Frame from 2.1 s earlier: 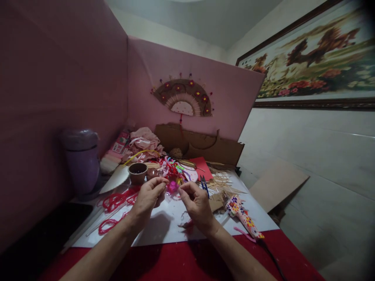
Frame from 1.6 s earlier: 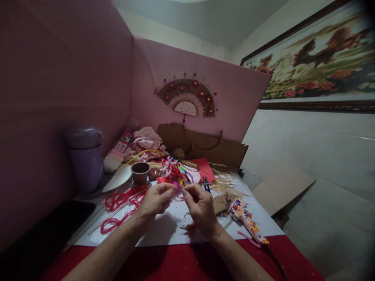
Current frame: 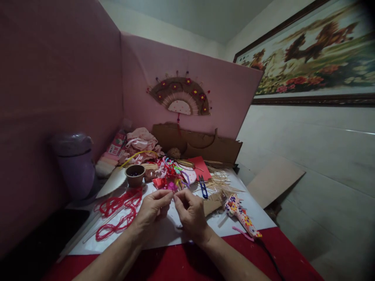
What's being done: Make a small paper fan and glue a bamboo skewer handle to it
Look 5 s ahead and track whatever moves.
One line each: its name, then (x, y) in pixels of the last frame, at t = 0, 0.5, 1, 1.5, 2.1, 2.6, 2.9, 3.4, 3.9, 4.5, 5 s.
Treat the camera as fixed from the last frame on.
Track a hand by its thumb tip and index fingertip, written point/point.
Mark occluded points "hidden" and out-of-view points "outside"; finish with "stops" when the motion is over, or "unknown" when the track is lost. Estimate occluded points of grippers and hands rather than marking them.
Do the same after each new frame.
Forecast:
blue thread snips: (203, 187) (198, 187) (192, 187) (186, 187) (181, 192) (181, 192) (190, 185) (210, 198) stops
short red yarn strand: (174, 194) (179, 209) (177, 211) (177, 215) (174, 218) (174, 218) (174, 218) (175, 217) (180, 215) (181, 222) (179, 222)
left hand: (174, 193)/(174, 195) (168, 184)/(166, 188) (171, 187)/(170, 197) (173, 190)/(169, 197) (174, 193)/(171, 199) (174, 192)/(171, 198) (174, 191)/(170, 199) (173, 188)/(170, 190) (162, 179)/(164, 189) (168, 184)/(165, 196) (173, 192)/(168, 201)
right hand: (176, 197)/(175, 203) (197, 178)/(198, 182) (209, 180)/(205, 176) (191, 188)/(190, 201) (185, 192)/(186, 204) (185, 192)/(185, 204) (194, 185)/(194, 197) (186, 188)/(182, 185) (176, 191)/(176, 196) (180, 196)/(178, 200) (176, 198)/(174, 202)

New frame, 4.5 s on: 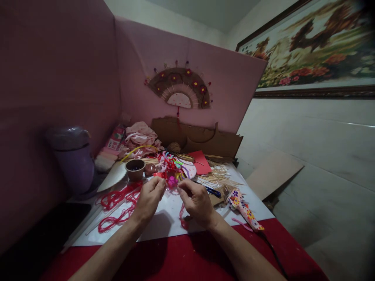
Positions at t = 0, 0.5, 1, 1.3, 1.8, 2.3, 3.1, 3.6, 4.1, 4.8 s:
left hand: (168, 177)/(165, 189) (173, 185)/(168, 194) (174, 189)/(172, 191) (170, 179)/(170, 190) (173, 187)/(170, 195) (173, 184)/(169, 190) (168, 181)/(171, 183) (169, 184)/(169, 184) stops

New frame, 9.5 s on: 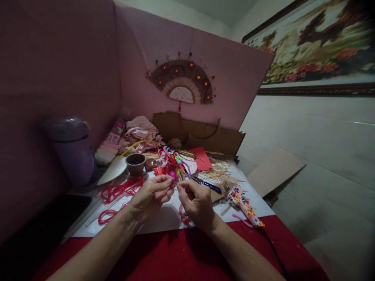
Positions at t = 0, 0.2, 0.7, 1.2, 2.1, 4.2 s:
left hand: (173, 182)/(172, 181) (174, 182)/(172, 182) (174, 182)/(172, 181) (174, 182)/(173, 182) (178, 186)/(179, 186) (169, 183)/(171, 178)
right hand: (179, 189)/(178, 191) (180, 189)/(178, 191) (179, 188)/(178, 193) (178, 189)/(177, 189) (188, 180)/(184, 182) unknown

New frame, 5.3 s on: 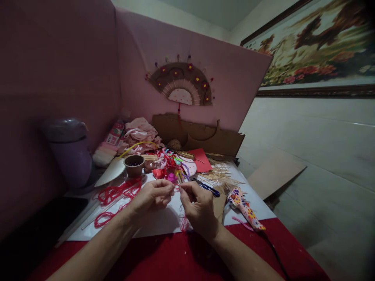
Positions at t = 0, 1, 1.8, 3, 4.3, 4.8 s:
left hand: (176, 187)/(175, 188) (177, 184)/(171, 193) (174, 181)/(167, 188) (173, 183)/(174, 183) (174, 184)/(171, 185) (173, 183)/(170, 185)

